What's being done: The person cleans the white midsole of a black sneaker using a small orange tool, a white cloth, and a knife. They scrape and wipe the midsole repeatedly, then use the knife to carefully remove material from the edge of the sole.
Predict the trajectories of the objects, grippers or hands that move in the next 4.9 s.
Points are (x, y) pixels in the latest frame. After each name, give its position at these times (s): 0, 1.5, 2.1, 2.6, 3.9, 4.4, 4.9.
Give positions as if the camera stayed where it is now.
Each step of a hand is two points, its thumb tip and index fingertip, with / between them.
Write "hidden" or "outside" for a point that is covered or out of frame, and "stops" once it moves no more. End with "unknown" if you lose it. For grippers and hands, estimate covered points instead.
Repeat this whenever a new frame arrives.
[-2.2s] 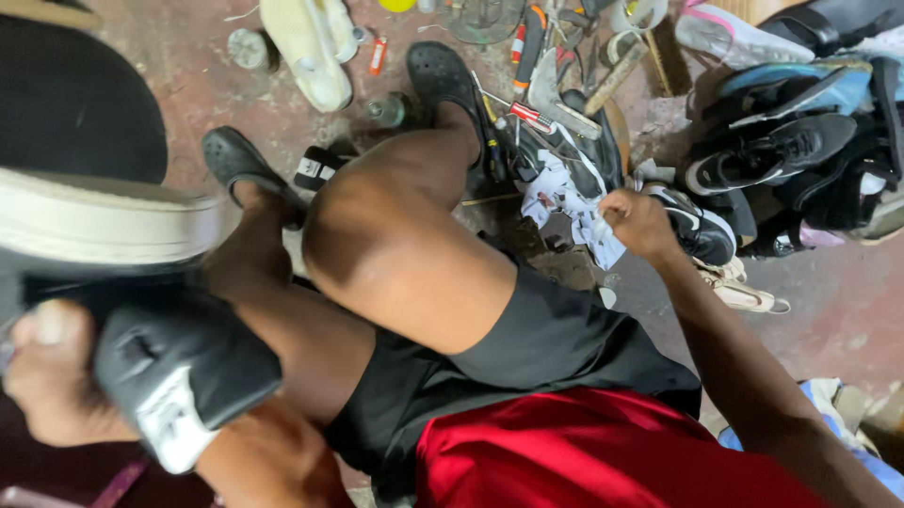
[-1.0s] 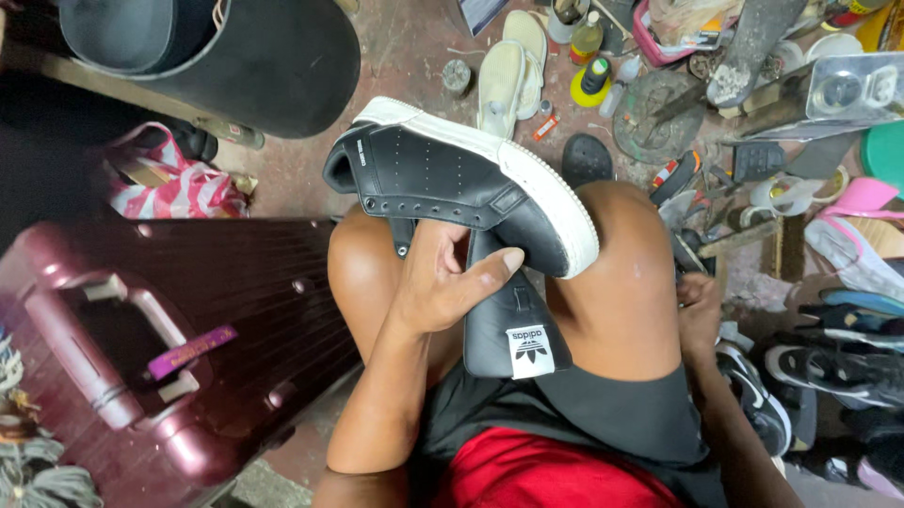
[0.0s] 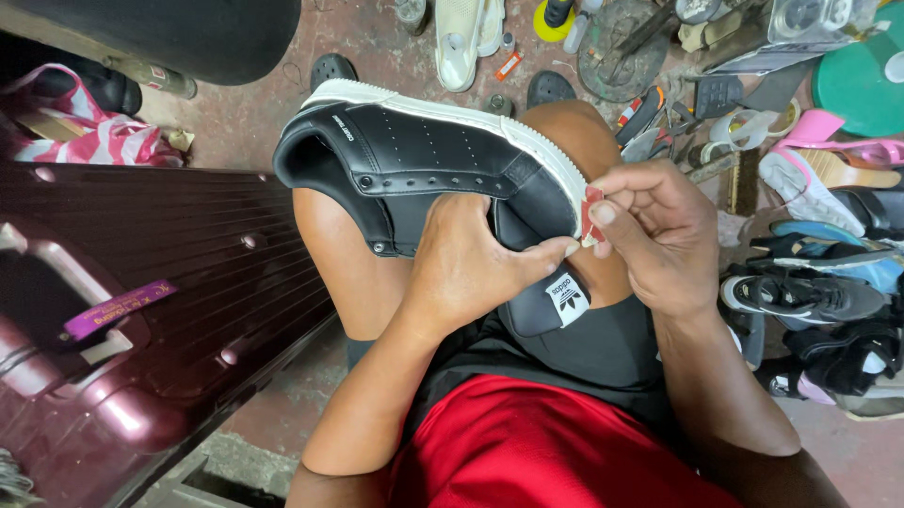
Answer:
small orange scraping tool: (590, 216) (573, 217) (585, 205) (574, 219) (581, 235) (584, 216) (613, 199)
left hand: (564, 243)/(537, 205) (552, 236)/(534, 197) (551, 234)/(532, 195) (553, 234)/(534, 197) (547, 235)/(541, 216) (566, 233)/(550, 209) (570, 243)/(555, 214)
right hand: (599, 208)/(604, 190) (576, 211)/(584, 191) (591, 198)/(602, 181) (572, 207)/(582, 190) (585, 234)/(592, 219) (590, 218)/(600, 207) (615, 199)/(631, 186)

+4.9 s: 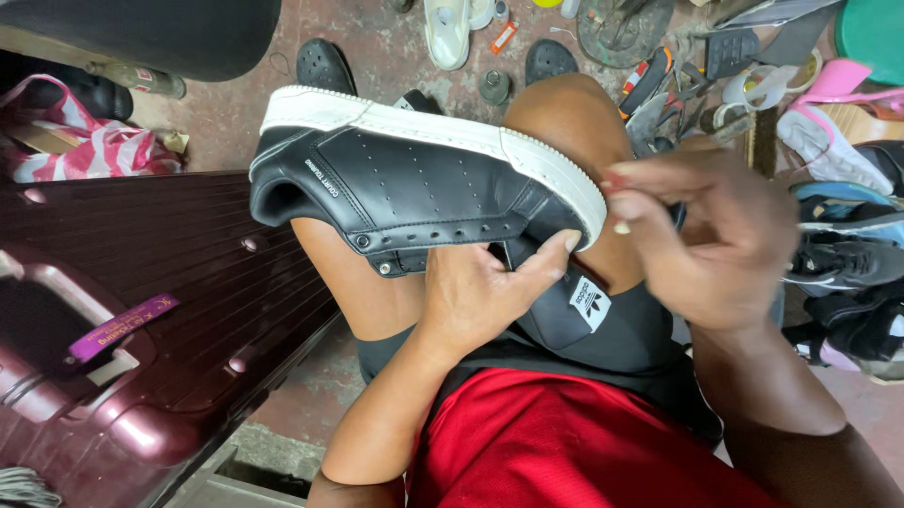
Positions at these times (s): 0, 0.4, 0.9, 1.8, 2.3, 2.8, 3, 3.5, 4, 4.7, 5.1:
small orange scraping tool: (614, 192) (580, 220) (603, 191) (598, 220) (633, 196) (594, 239) (575, 234) (563, 230) (538, 244) (581, 245) (559, 261)
left hand: (571, 240)/(553, 209) (567, 251)/(552, 221) (564, 242)/(553, 213) (571, 219)/(560, 200) (571, 237)/(557, 208) (548, 239)/(541, 214) (547, 248)/(540, 221) (545, 274)/(539, 240) (543, 291)/(536, 246) (487, 247)/(497, 210) (494, 260)/(493, 237)
right hand: (616, 192)/(633, 177) (584, 217)/(593, 200) (604, 197)/(623, 179) (600, 216)/(620, 208) (626, 196)/(651, 184) (594, 230)/(608, 221) (576, 223)/(590, 214) (570, 223)/(568, 211) (551, 242)/(541, 226) (568, 248)/(549, 232) (547, 262)/(532, 247)

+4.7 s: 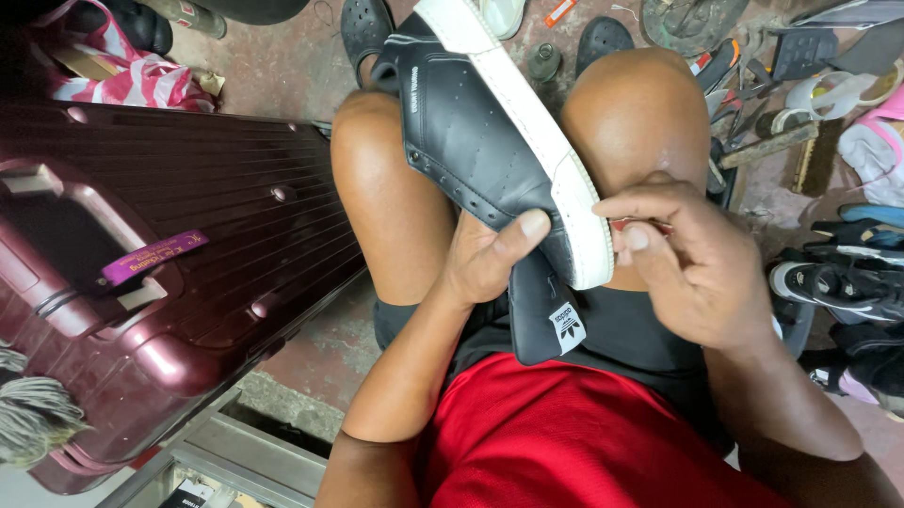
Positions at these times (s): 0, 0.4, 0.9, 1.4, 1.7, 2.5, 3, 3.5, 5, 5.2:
black sneaker with white midsole: (494, 148) (485, 155) (477, 155) (476, 156) (478, 162) (497, 189) (495, 188) (491, 173) (439, 55) (428, 77)
small orange scraping tool: (643, 226) (616, 240) (601, 242) (585, 251) (584, 262) hidden hidden hidden hidden hidden
broad pointed knife: hidden hidden hidden hidden hidden hidden hidden hidden (752, 155) (812, 145)
left hand: (541, 216)/(555, 180) (544, 231)/(546, 208) (526, 234)/(543, 207) (518, 235)/(525, 217) (523, 248)/(529, 227) (517, 284)/(528, 233) (519, 277)/(530, 246) (511, 280)/(525, 235) (549, 179)/(530, 127) (534, 201)/(518, 151)
right hand: (628, 228)/(609, 208) (602, 241)/(588, 222) (587, 241)/(577, 224) (563, 248)/(557, 234) (565, 256)/(559, 243) (566, 291)/(561, 282) (565, 285)/(560, 279) (761, 179)/(759, 174) (747, 146)/(746, 155) (855, 148)/(841, 159)

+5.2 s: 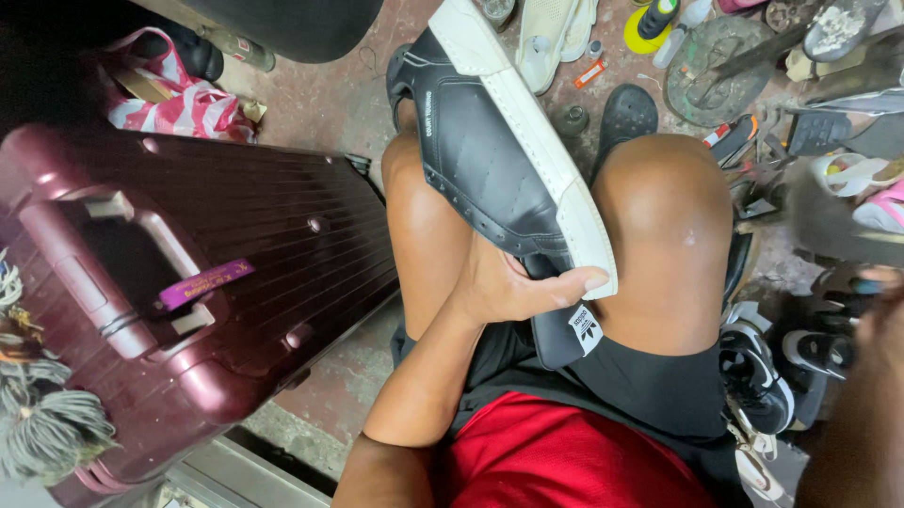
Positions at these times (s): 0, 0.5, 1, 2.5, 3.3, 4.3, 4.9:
black sneaker with white midsole: (501, 158) (502, 194) (516, 195) (516, 194) (527, 187) stops
broad pointed knife: (840, 233) (831, 313) (731, 330) (713, 315) (722, 268) (730, 284) (729, 273)
left hand: (591, 279)/(580, 232) (595, 308)/(586, 275) (606, 312)/(591, 270) (607, 312)/(591, 271) (602, 317)/(589, 258) (605, 313)/(589, 258) (602, 308)/(590, 252)
right hand: (883, 241)/(869, 249) outside (897, 323)/(818, 276) (847, 284)/(757, 226) (841, 209)/(721, 184) (834, 218)/(725, 185) (843, 230)/(730, 187)

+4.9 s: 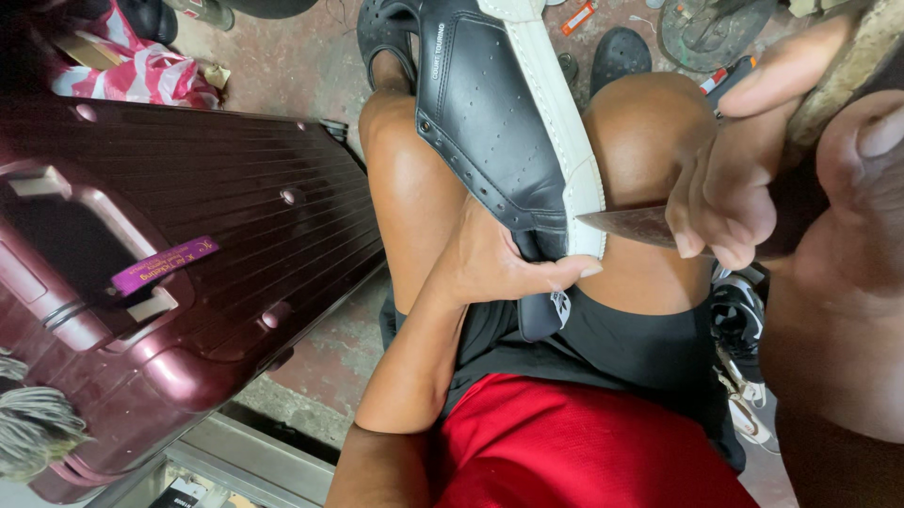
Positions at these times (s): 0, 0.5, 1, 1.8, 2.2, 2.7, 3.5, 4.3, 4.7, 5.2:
broad pointed knife: (734, 212) (734, 215) (722, 178) (749, 197) (745, 171) (737, 173) (737, 180) (744, 191) (743, 192) (736, 193)
right hand: (876, 146)/(737, 109) (851, 149)/(723, 128) (775, 131)/(664, 139) (842, 117)/(706, 107) (754, 121)/(641, 119) (801, 108)/(684, 116) (765, 48)/(673, 68) (869, 39)/(738, 75) (801, 40)/(688, 53) (785, 24)/(680, 62)

